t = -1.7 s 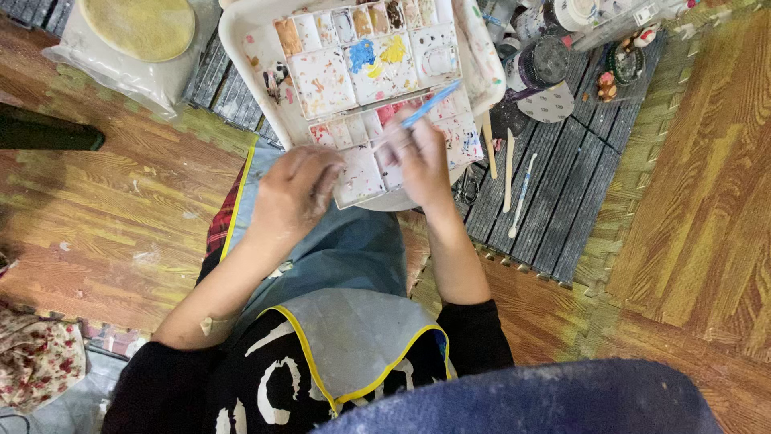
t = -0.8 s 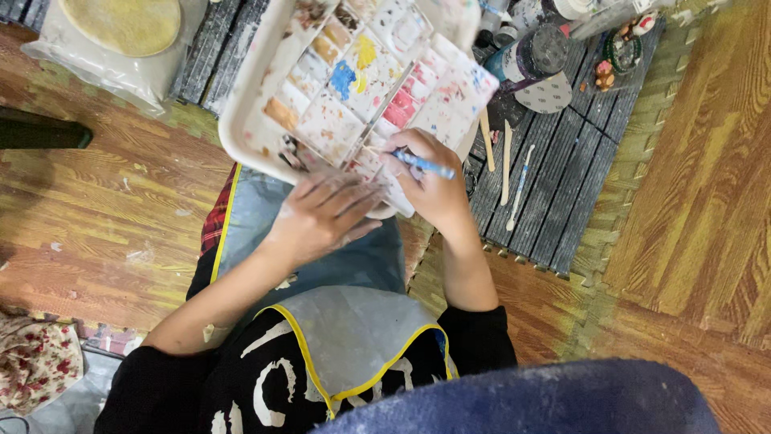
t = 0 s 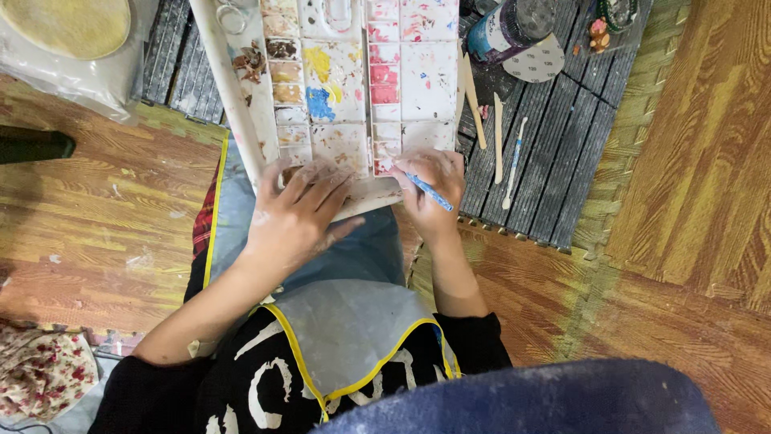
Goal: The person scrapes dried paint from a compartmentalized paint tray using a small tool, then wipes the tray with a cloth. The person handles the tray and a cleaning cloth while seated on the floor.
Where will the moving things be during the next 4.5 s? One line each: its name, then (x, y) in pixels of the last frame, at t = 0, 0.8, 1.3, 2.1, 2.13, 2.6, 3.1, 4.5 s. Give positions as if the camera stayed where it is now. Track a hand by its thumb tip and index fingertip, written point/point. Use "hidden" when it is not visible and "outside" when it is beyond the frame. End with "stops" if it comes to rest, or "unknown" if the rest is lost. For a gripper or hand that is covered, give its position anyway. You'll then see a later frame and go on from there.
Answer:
white folding paint palette: (365, 75) (357, 86) (358, 88) (364, 90) (365, 91) (367, 91) (367, 94) (370, 100)
large white plastic tray: (331, 75) (319, 86) (322, 88) (328, 92) (328, 93) (329, 94) (329, 96) (333, 101)
blue-handled scraping tool: (422, 186) (426, 189) (426, 191) (419, 197) stops
left hand: (355, 220)/(342, 184) (348, 188)/(314, 118) (332, 191)/(288, 127) (319, 183)/(283, 125) (318, 183)/(283, 125) (315, 185)/(283, 125) (315, 185)/(283, 125) (315, 186)/(284, 132)

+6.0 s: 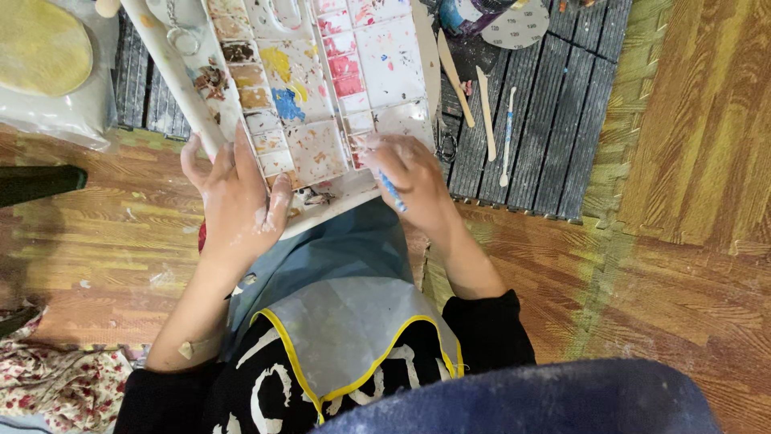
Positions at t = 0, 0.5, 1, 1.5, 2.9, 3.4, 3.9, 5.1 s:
blue-handled scraping tool: (388, 186) (391, 181) (406, 177) (406, 174) (407, 157) (411, 140) (407, 145) (407, 146)
right hand: (373, 161)/(365, 154) (377, 167)/(372, 168) (381, 152)/(384, 151) (379, 155)/(383, 159) (378, 153)/(380, 150) (384, 143)/(390, 140) (378, 143)/(383, 141) (385, 147)/(387, 141)

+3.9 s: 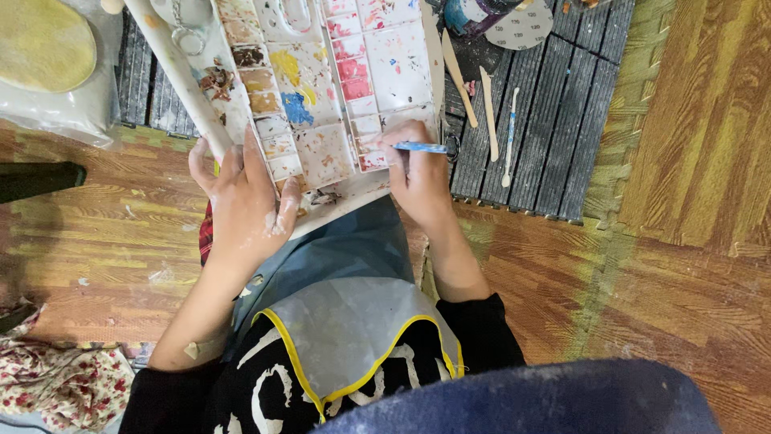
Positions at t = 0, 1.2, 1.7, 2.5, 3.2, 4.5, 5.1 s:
blue-handled scraping tool: (413, 146) (413, 147) (413, 157) (415, 161) (401, 168) (432, 128) (432, 133)
right hand: (385, 144)/(390, 141) (392, 148)/(394, 141) (385, 147)/(389, 142) (394, 148)/(397, 147) (381, 157)/(383, 154) (401, 139)/(407, 136) (406, 139)/(408, 141)

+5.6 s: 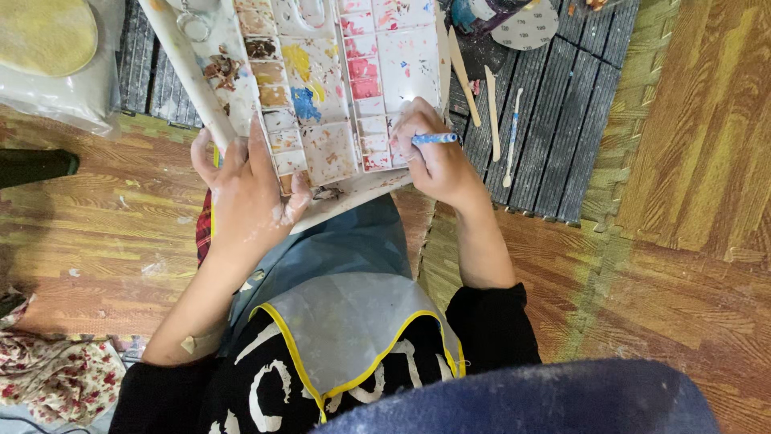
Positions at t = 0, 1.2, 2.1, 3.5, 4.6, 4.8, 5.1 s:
blue-handled scraping tool: (429, 139) (423, 148) (413, 152) (389, 142) (412, 116) (410, 127) (422, 143)
right hand: (404, 142)/(409, 146) (395, 140)/(399, 144) (386, 152)/(395, 156) (369, 140)/(379, 147) (385, 132)/(393, 127) (389, 134)/(388, 139) (402, 150)/(408, 139)

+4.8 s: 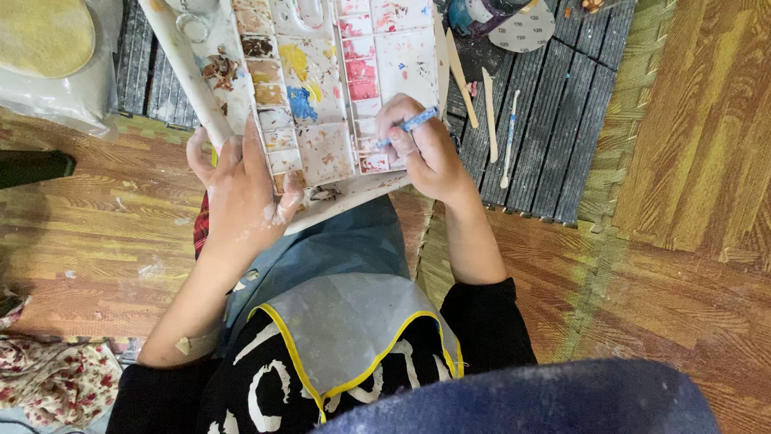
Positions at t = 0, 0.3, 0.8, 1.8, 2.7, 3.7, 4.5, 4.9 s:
blue-handled scraping tool: (410, 124) (421, 141) (411, 140) (416, 137) (409, 151) (397, 117) (424, 150) (421, 151)
right hand: (388, 131)/(387, 136) (401, 148)/(407, 137) (391, 149)/(392, 151) (394, 142)/(397, 145) (382, 152)/(395, 147) (380, 123)/(388, 121) (413, 144)/(413, 148) (406, 148)/(407, 153)

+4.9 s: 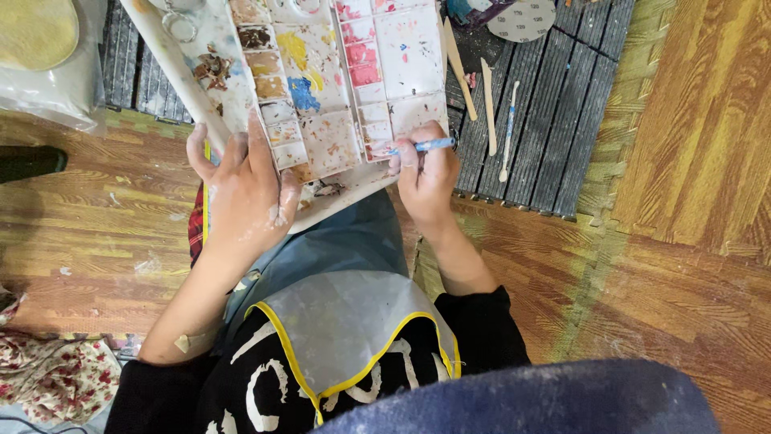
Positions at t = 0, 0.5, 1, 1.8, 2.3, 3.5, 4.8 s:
blue-handled scraping tool: (422, 146) (436, 161) (397, 139) (435, 110) (401, 139) (438, 139) (401, 114)
left hand: (291, 175)/(250, 116) (291, 177)/(245, 114) (293, 178)/(235, 110) (290, 176)/(233, 109) (292, 176)/(238, 108) stops
right hand: (406, 143)/(408, 148) (421, 150)/(414, 144) (378, 137)/(385, 135) (419, 112)/(410, 120) (385, 130)/(394, 138) (426, 133)/(414, 136) (389, 124)/(387, 123)

